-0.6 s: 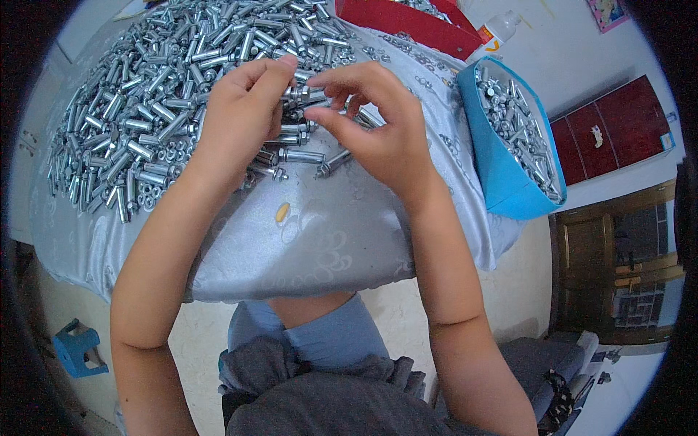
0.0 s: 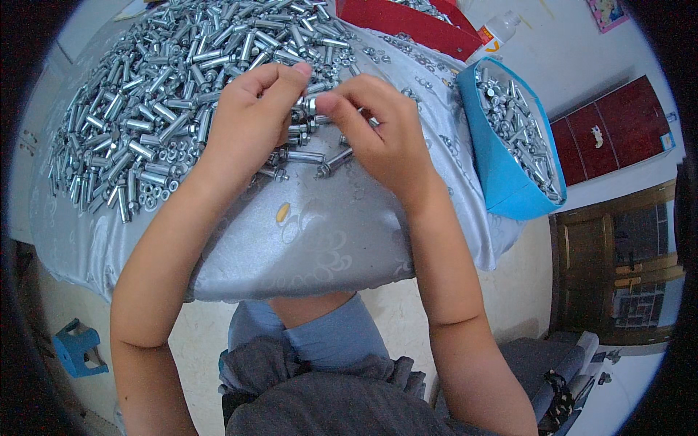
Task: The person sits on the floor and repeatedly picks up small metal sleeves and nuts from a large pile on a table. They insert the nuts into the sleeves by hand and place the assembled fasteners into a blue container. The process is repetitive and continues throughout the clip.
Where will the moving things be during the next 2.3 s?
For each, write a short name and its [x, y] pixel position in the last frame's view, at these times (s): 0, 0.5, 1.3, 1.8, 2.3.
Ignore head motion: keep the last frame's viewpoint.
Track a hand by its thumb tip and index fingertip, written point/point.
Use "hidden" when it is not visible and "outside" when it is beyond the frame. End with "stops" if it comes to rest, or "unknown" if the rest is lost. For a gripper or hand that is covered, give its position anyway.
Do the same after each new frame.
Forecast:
silver sleeve bolt with nut: [299, 106] [301, 108] [287, 109] [325, 280] hidden
left hand: [306, 69]/[306, 96] [309, 68]/[308, 100] [312, 77]/[305, 93] [321, 296]/[327, 290] [213, 10]/[305, 35]
right hand: [324, 125]/[329, 96] [310, 128]/[327, 106] [318, 102]/[315, 150] [453, 55]/[430, 67] [467, 62]/[455, 69]

